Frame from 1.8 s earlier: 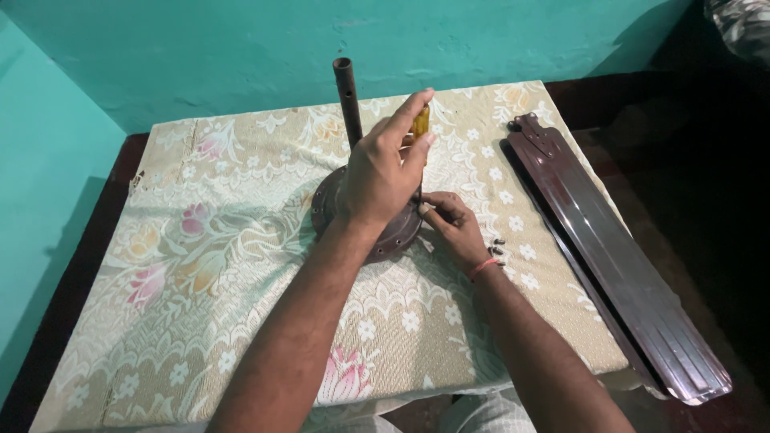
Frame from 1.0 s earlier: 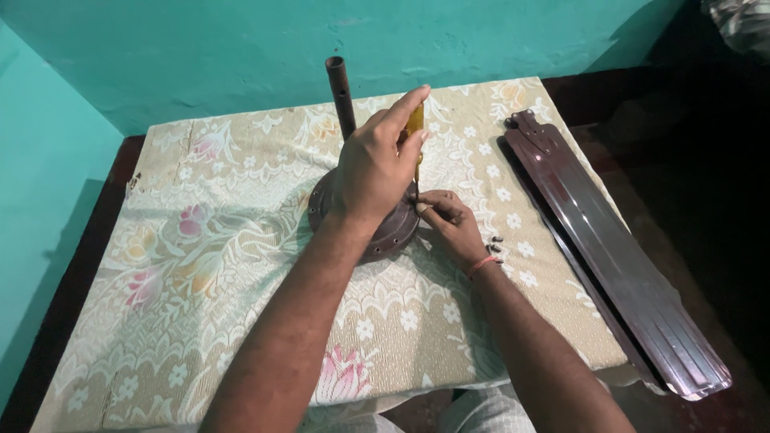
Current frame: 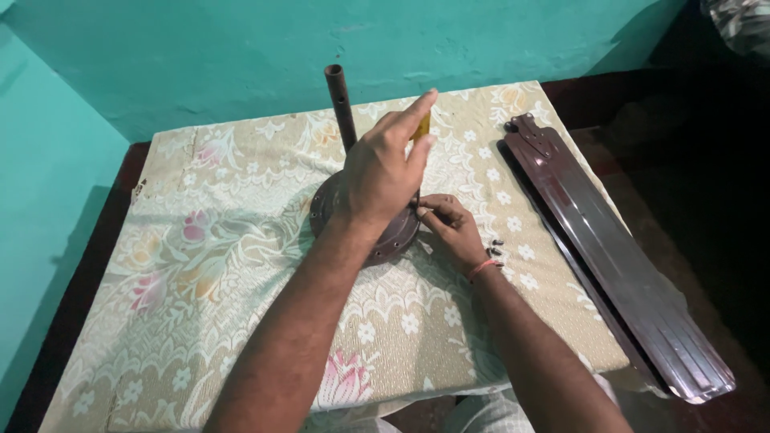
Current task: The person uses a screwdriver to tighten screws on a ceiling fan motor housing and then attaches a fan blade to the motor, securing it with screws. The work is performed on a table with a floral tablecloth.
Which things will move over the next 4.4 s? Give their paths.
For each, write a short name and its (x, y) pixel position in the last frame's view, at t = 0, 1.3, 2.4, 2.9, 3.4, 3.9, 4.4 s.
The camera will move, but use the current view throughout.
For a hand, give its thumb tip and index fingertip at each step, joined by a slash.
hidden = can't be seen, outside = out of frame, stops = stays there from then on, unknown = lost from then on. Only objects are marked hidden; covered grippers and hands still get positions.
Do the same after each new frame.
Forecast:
left hand: (432, 138)/(429, 89) (430, 134)/(427, 89) (430, 137)/(424, 92) (431, 135)/(426, 92) (430, 125)/(422, 94) (428, 122)/(424, 97) (435, 124)/(427, 97)

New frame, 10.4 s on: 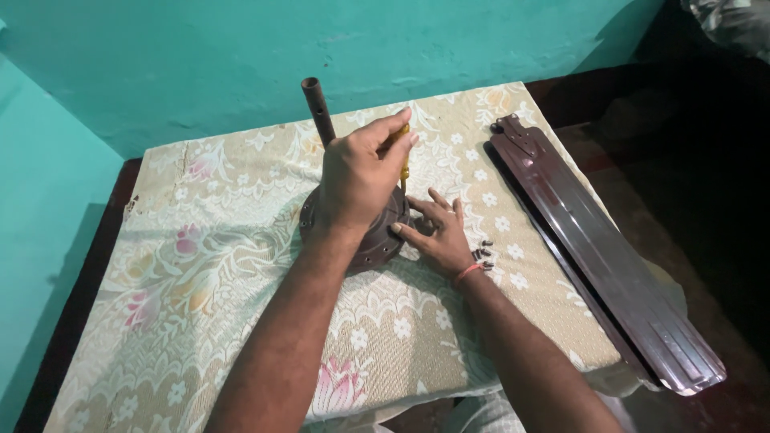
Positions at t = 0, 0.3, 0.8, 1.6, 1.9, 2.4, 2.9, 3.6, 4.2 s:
yellow-handled screwdriver: (404, 164) (400, 164) (398, 163) (398, 163) (399, 162) (403, 161) (400, 161) (395, 159) (321, 140)
left hand: (413, 136)/(406, 110) (407, 133)/(401, 106) (405, 134)/(397, 109) (407, 138)/(401, 108) (407, 135)/(402, 107) (412, 137)/(408, 108) (407, 133)/(403, 104) (400, 137)/(396, 104) (324, 108)/(313, 73)
right hand: (394, 233)/(406, 200) (394, 234)/(404, 202) (394, 233)/(405, 201) (394, 234)/(405, 200) (395, 233)/(406, 200) (396, 234)/(408, 201) (393, 234)/(404, 200) (410, 223)/(408, 202) (418, 205)/(410, 211)

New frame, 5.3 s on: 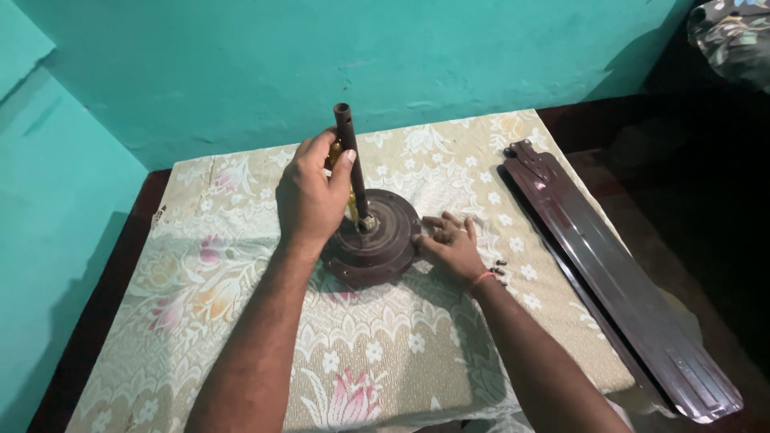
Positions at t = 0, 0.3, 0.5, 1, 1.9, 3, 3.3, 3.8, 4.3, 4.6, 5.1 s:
yellow-handled screwdriver: (343, 180) (340, 188) (313, 179) (278, 201) stops
brown metal fan blade: (617, 277) (617, 277) (617, 277) (605, 263) (603, 240) (551, 233) stops
pile of small dark screws: (497, 272) (497, 272) (497, 272) (497, 272) (497, 272) (497, 272) (497, 272) (497, 272) (497, 272) (495, 281) (487, 286)
left hand: (351, 151)/(340, 130) (344, 155)/(332, 132) (312, 153)/(295, 127) (273, 172)/(257, 152) (283, 188)/(272, 166) (281, 193)/(269, 172) (281, 195)/(269, 173) (287, 196)/(275, 175) (283, 195)/(270, 175) (287, 196)/(273, 174) (291, 197)/(277, 175)
right hand: (420, 240)/(417, 255) (419, 243)/(422, 240) (465, 224)/(469, 211) (533, 230)/(572, 204) (533, 236)/(555, 177) (520, 273)/(491, 210) (509, 265)/(493, 227) (514, 278)/(503, 268) (512, 281)/(499, 273) (510, 277)/(489, 264) (497, 290)/(480, 278)

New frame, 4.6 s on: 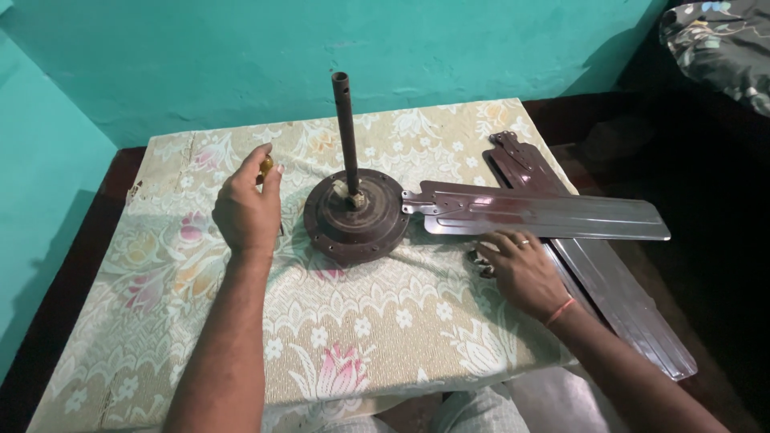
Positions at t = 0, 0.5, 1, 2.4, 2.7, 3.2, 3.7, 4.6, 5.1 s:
yellow-handled screwdriver: (271, 184) (271, 180) (268, 183) (334, 174) (336, 178) (335, 178) (333, 176) (326, 184) (265, 194)
pile of small dark screws: (482, 261) (476, 265) (485, 276) (502, 287) stops
left hand: (278, 169)/(264, 146) (282, 170)/(268, 147) (276, 170)/(262, 147) (353, 174)/(350, 150) (356, 174)/(354, 158) (357, 174)/(352, 159) (355, 175)/(351, 162) (344, 177)/(333, 151) (268, 177)/(243, 145)
right hand: (496, 258)/(476, 245) (484, 270)/(468, 258) (486, 277)/(480, 276) (417, 262)/(428, 189) (391, 264)/(411, 186) (416, 256)/(420, 184) (439, 263)/(423, 198) (451, 247)/(451, 200) (526, 290)/(514, 276)

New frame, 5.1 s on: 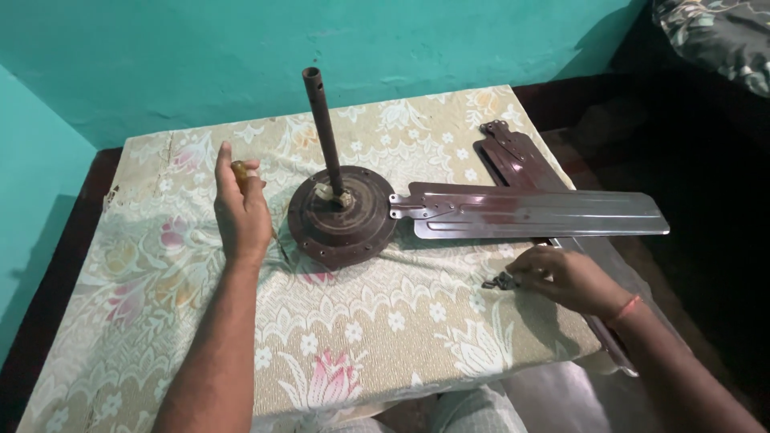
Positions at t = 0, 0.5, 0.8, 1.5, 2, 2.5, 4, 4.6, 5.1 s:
yellow-handled screwdriver: (250, 192) (250, 200) (241, 197) (250, 187) (256, 187) (265, 187) (309, 164) (375, 150) (377, 141)
single small dark screw: hidden (511, 279) (517, 274) (398, 192) stops
left hand: (252, 174)/(225, 142) (243, 172)/(220, 147) (235, 169)/(212, 144) (260, 183)/(248, 156) (267, 184)/(256, 159) (274, 184)/(262, 160) (324, 165)/(304, 130) (382, 140)/(370, 104) (386, 126)/(369, 92)
right hand: (520, 283)/(508, 269) (523, 285)/(511, 278) (525, 281)/(515, 274) (404, 192)/(402, 184) (398, 195)/(396, 192) (396, 194)/(394, 194) (397, 196)/(401, 198) stops

